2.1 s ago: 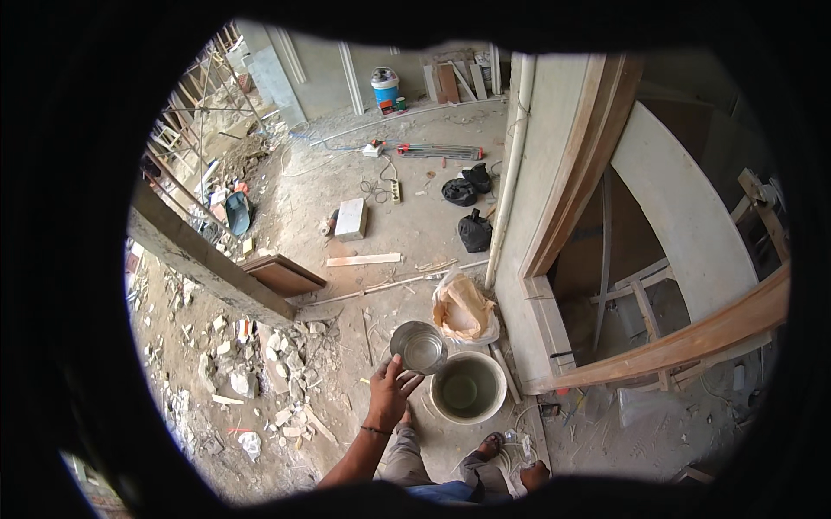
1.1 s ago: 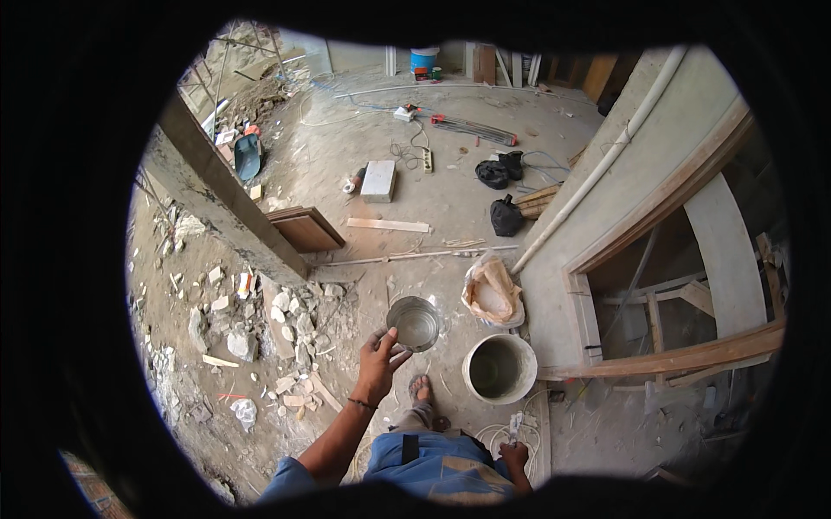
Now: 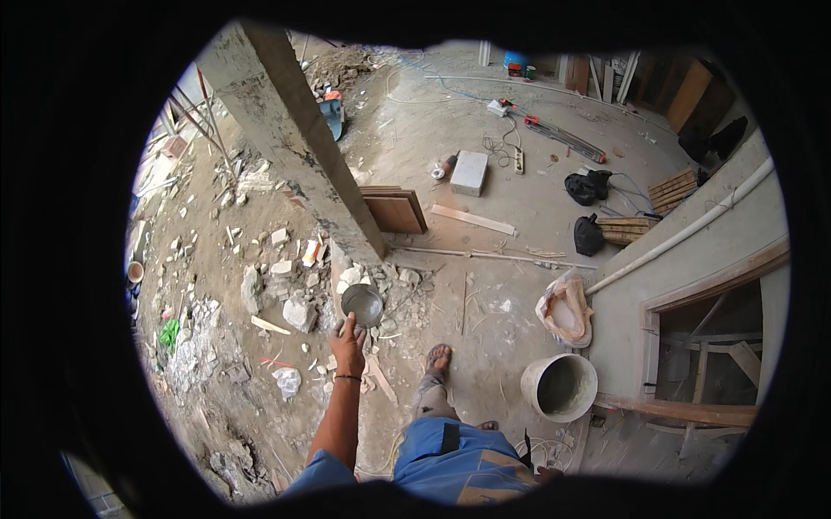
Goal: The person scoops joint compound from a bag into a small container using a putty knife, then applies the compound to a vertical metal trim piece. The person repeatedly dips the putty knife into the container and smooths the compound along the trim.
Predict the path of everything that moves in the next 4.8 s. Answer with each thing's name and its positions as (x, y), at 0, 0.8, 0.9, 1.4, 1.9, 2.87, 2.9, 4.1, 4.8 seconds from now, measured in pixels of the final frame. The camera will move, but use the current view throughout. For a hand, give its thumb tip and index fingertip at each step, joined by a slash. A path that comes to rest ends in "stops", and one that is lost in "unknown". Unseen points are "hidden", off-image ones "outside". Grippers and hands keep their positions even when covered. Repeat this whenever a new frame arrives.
small round metal container: (362, 305) (322, 270) (324, 271) (339, 263) (401, 247) (544, 252) (543, 255) (524, 310) (525, 310)
putty knife: (540, 459) (524, 389) (526, 390) (521, 391) (532, 387) (543, 356) (543, 354) (560, 333) (583, 329)
left hand: (349, 315)/(346, 319) (313, 278)/(311, 288) (314, 278)/(315, 287) (323, 272)/(328, 279) (381, 251)/(384, 257) (527, 247)/(525, 247) (528, 250)/(526, 248) (517, 305)/(519, 303) (563, 290)/(558, 285)
right hand: (537, 468)/(539, 470) (512, 406)/(517, 410) (512, 407)/(517, 411) (507, 406)/(510, 412) (516, 396)/(514, 405) (540, 349)/(538, 357) (539, 346)/(538, 354) (557, 329)/(558, 335) (570, 332)/(572, 338)

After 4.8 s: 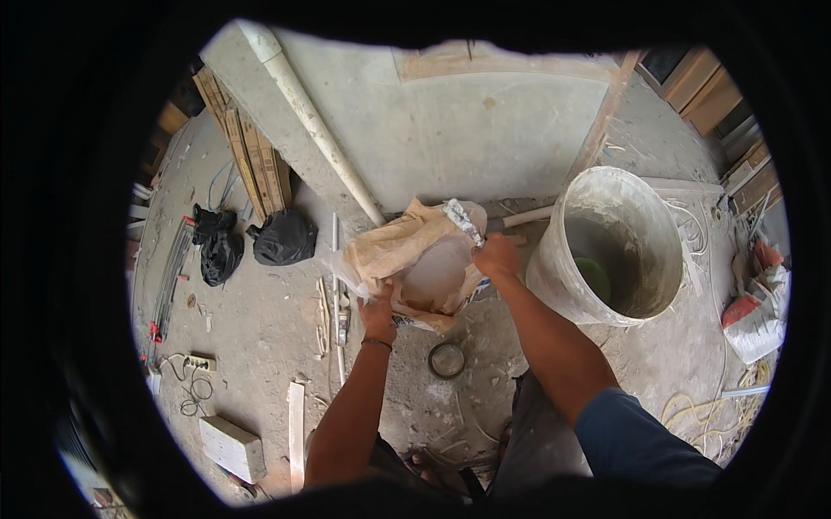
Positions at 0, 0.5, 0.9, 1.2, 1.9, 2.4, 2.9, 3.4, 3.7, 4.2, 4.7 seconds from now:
putty knife: (464, 223) (429, 236) (441, 225) (435, 240) (439, 283) (442, 292) (442, 298) (446, 298) (443, 308) (442, 313) (429, 317)
brown paper bag of compound with plastic cover: (415, 263) (404, 258) (397, 251) (398, 258) (427, 281) (437, 276) (437, 279) (435, 280) (435, 278) (435, 279) (429, 281)
left hand: (385, 283)/(377, 292) (381, 302)/(383, 295) (378, 301)/(383, 293) (377, 300)/(379, 292) (384, 285)/(382, 291) (410, 321)/(391, 303) (405, 322)/(399, 324) (404, 323)/(403, 312) (410, 314)/(398, 313) (392, 313)/(389, 310) (392, 316)/(388, 313)
right hand: (474, 252)/(486, 246) (447, 246)/(446, 233) (452, 248)/(449, 233) (445, 256)/(446, 240) (473, 294)/(485, 287) (457, 301)/(461, 291) (455, 302)/(457, 297) (460, 298)/(461, 295) (460, 304)/(460, 300) (452, 313)/(453, 308) (435, 320)/(434, 314)

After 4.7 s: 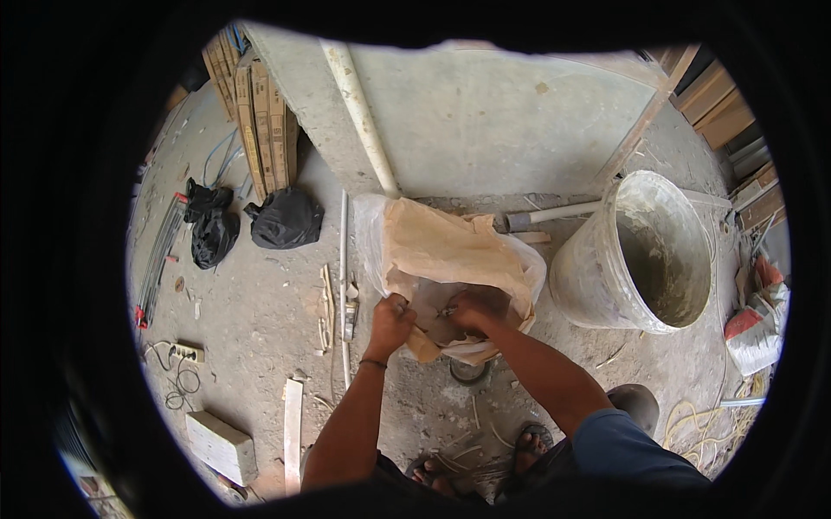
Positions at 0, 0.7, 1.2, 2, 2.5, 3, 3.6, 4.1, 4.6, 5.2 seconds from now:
putty knife: (444, 313) (461, 293) (492, 343) (486, 365) (488, 367) (490, 337) (455, 301) (455, 317) (451, 302) (464, 292)
brown paper bag of compound with plastic cover: (451, 275) (463, 272) (463, 276) (462, 273) (463, 272) (460, 271) (470, 269) stops
left hand: (410, 312)/(406, 308) (425, 303)/(421, 303) (422, 307)/(421, 304) (420, 304)/(418, 302) (420, 305)/(418, 301) (420, 307)/(418, 307) (417, 304)/(416, 305) (424, 301)/(424, 302) (415, 297)/(416, 300) (421, 297)/(422, 298)
right hand: (451, 317)/(449, 311) (488, 300)/(486, 292) (528, 350)/(523, 333) (509, 369)/(505, 362) (516, 366)/(515, 372) (531, 339)/(519, 321) (472, 310)/(464, 297) (459, 322)/(453, 316) (471, 310)/(467, 296) (498, 303)/(495, 289)

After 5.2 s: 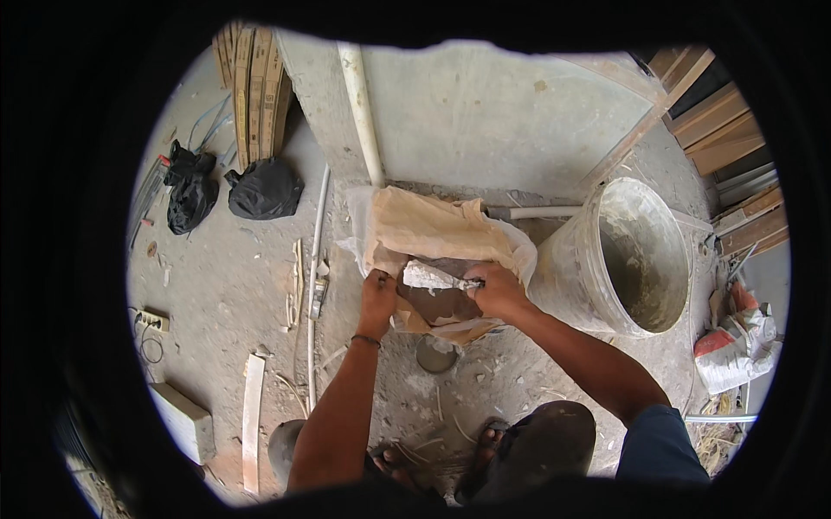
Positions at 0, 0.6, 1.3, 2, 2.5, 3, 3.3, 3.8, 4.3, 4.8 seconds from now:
putty knife: (438, 278) (459, 355) (448, 351) (458, 323) (433, 284) (432, 291) (428, 296) (416, 297) (423, 291) (426, 282)
right hand: (471, 292)/(469, 279) (487, 363)/(483, 351) (479, 374)/(472, 358) (505, 341)/(497, 321) (444, 299)/(438, 284) (450, 296)/(448, 288) (449, 300)/(440, 290) (424, 301)/(423, 295) (429, 300)/(425, 291) (449, 291)/(450, 281)

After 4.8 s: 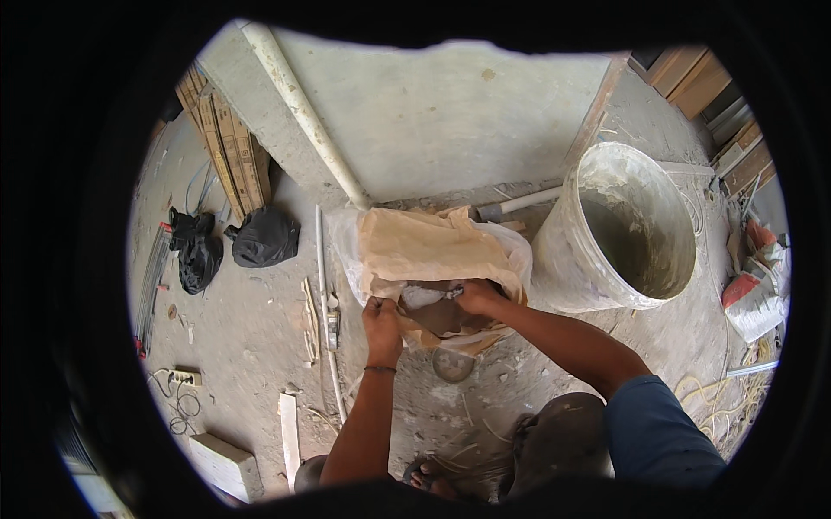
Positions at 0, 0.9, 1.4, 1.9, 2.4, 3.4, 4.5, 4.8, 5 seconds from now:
putty knife: (432, 295) (474, 350) (469, 359) (472, 363) (453, 305) (438, 304) stops
right hand: (457, 298)/(456, 289) (509, 353)/(502, 341) (493, 363)/(489, 360) (495, 363)/(492, 365) (492, 307)/(479, 295) (454, 303)/(449, 296) (454, 309)/(450, 300) (441, 310)/(435, 299) (453, 304)/(447, 302)

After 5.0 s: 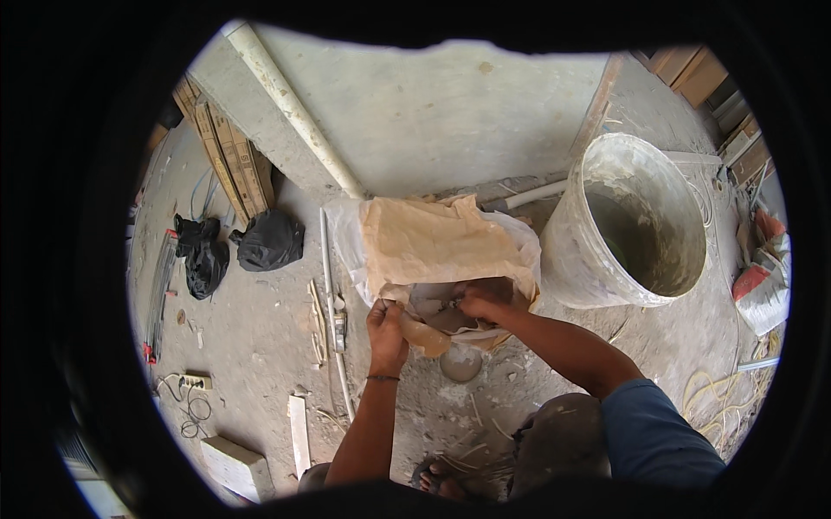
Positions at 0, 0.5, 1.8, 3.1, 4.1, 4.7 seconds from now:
putty knife: (441, 305) (447, 291) (473, 359) (440, 281) (437, 300) (443, 285)
left hand: (398, 304)/(400, 303) (399, 299)/(399, 300) (394, 290)/(394, 284) (402, 306)/(403, 308) (406, 305)/(407, 307) (399, 298)/(400, 304)
right hand: (460, 303)/(454, 300) (476, 293)/(472, 284) (511, 371)/(498, 357) (459, 287)/(459, 278) (445, 299)/(437, 296) (476, 282)/(464, 278)

